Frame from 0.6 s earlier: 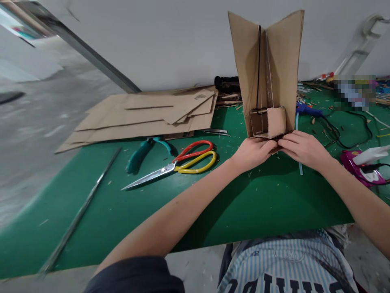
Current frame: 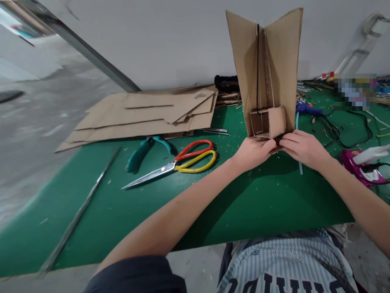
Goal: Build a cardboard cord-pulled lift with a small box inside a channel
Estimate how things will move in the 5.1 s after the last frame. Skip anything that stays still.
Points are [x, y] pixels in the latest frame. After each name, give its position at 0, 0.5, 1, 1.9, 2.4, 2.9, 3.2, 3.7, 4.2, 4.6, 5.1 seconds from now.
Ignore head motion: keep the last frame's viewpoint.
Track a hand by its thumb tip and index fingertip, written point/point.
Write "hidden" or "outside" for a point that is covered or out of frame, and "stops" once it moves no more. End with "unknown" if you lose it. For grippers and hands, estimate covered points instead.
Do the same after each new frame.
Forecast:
left hand: [280, 148]/[271, 149] [278, 149]/[273, 147] [279, 149]/[276, 147] [279, 145]/[275, 144] [277, 145]/[273, 145] [279, 149]/[275, 146] [277, 147]/[274, 146] [278, 147]/[275, 147] [277, 147]/[275, 148] [278, 148]/[274, 146] [269, 156]/[280, 142]

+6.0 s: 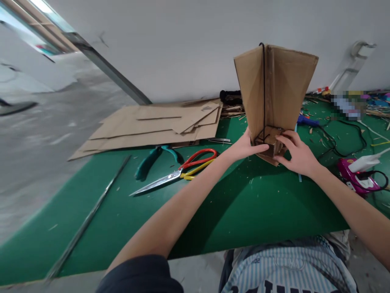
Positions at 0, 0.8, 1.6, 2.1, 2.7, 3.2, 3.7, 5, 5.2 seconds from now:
cardboard channel with small box: [272, 102] [275, 104] [279, 106] [273, 105] [280, 109] [269, 139] [273, 139] [261, 139] [261, 139]
black pull cord: [264, 91] [270, 91] [273, 68] [230, 130] [203, 169] stops
left hand: [271, 146]/[262, 121] [254, 126]/[240, 105] [271, 94]/[282, 90] unknown
right hand: [277, 155]/[277, 139] [279, 153]/[284, 128] [279, 153]/[280, 130] [279, 155]/[281, 131] [279, 148]/[286, 126] [276, 141]/[272, 140] [277, 150]/[277, 136] [311, 131]/[313, 123] [312, 130]/[311, 122]

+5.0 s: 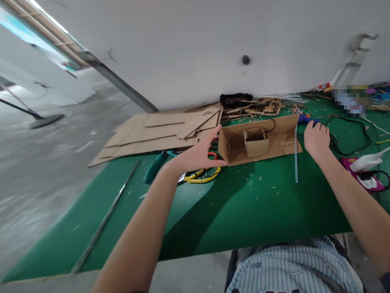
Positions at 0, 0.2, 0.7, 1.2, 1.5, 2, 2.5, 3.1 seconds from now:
cardboard channel with small box: [259, 141] [259, 141] [259, 142] [259, 142] [262, 143] [265, 125] [268, 123] [270, 122]
blue hot glue gun: [306, 120] [305, 120] [305, 119] [312, 110] [315, 83] [276, 151] [268, 152] [268, 153]
left hand: [226, 163]/[223, 125] [228, 162]/[223, 128] [228, 168]/[225, 151] [226, 167]/[228, 149] [234, 169]/[238, 130] [247, 162]/[230, 125] [254, 168]/[230, 134] [255, 171]/[230, 137]
right hand: [311, 130]/[313, 122] [312, 129]/[311, 121] [311, 121]/[311, 116] [319, 110]/[321, 101] [316, 100]/[331, 80] [274, 161]/[271, 149] [259, 161]/[265, 165] [257, 161]/[266, 168]

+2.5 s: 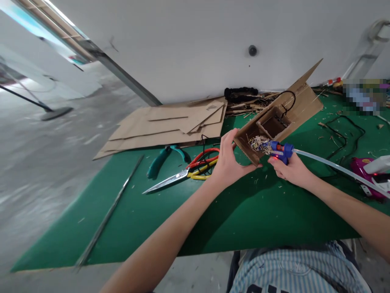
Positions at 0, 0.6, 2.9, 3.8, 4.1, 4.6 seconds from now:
cardboard channel with small box: [278, 118] [281, 117] [281, 117] [270, 104] stops
blue hot glue gun: [277, 150] [277, 151] hidden [285, 155] stops
left hand: [261, 166]/[237, 128] [262, 169]/[237, 132] [263, 172]/[236, 132] [253, 165]/[220, 127] stops

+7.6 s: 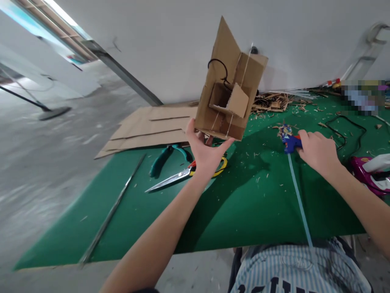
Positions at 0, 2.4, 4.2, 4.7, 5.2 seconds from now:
cardboard channel with small box: [230, 88] [260, 129] [269, 134] [272, 132] [286, 117]
blue hot glue gun: [291, 142] [325, 117] stops
black pull cord: [208, 140] [208, 140] [208, 140] [208, 140] [232, 161]
left hand: [234, 142]/[198, 119] [225, 122]/[226, 111] [252, 103]/[256, 100] [225, 113]/[226, 108] [260, 139]/[261, 138]

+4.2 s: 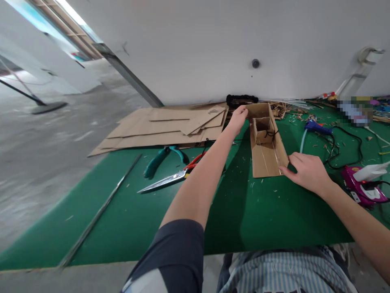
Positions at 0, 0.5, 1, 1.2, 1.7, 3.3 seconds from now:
cardboard channel with small box: [266, 141] [268, 139] [282, 126] [284, 123] [270, 129] [277, 131]
black pull cord: [206, 145] [206, 145] [228, 166] [231, 154] [245, 169] [268, 195]
left hand: [251, 111]/[255, 108] [225, 119]/[226, 115] [257, 145]/[258, 145] [270, 154]/[271, 155] [304, 190]/[303, 184] [260, 150]/[261, 138]
right hand: [283, 165]/[289, 165] [284, 163]/[294, 173] [300, 143]/[309, 161] [297, 137]/[306, 155] [285, 144]/[285, 144] [291, 156]/[290, 155]

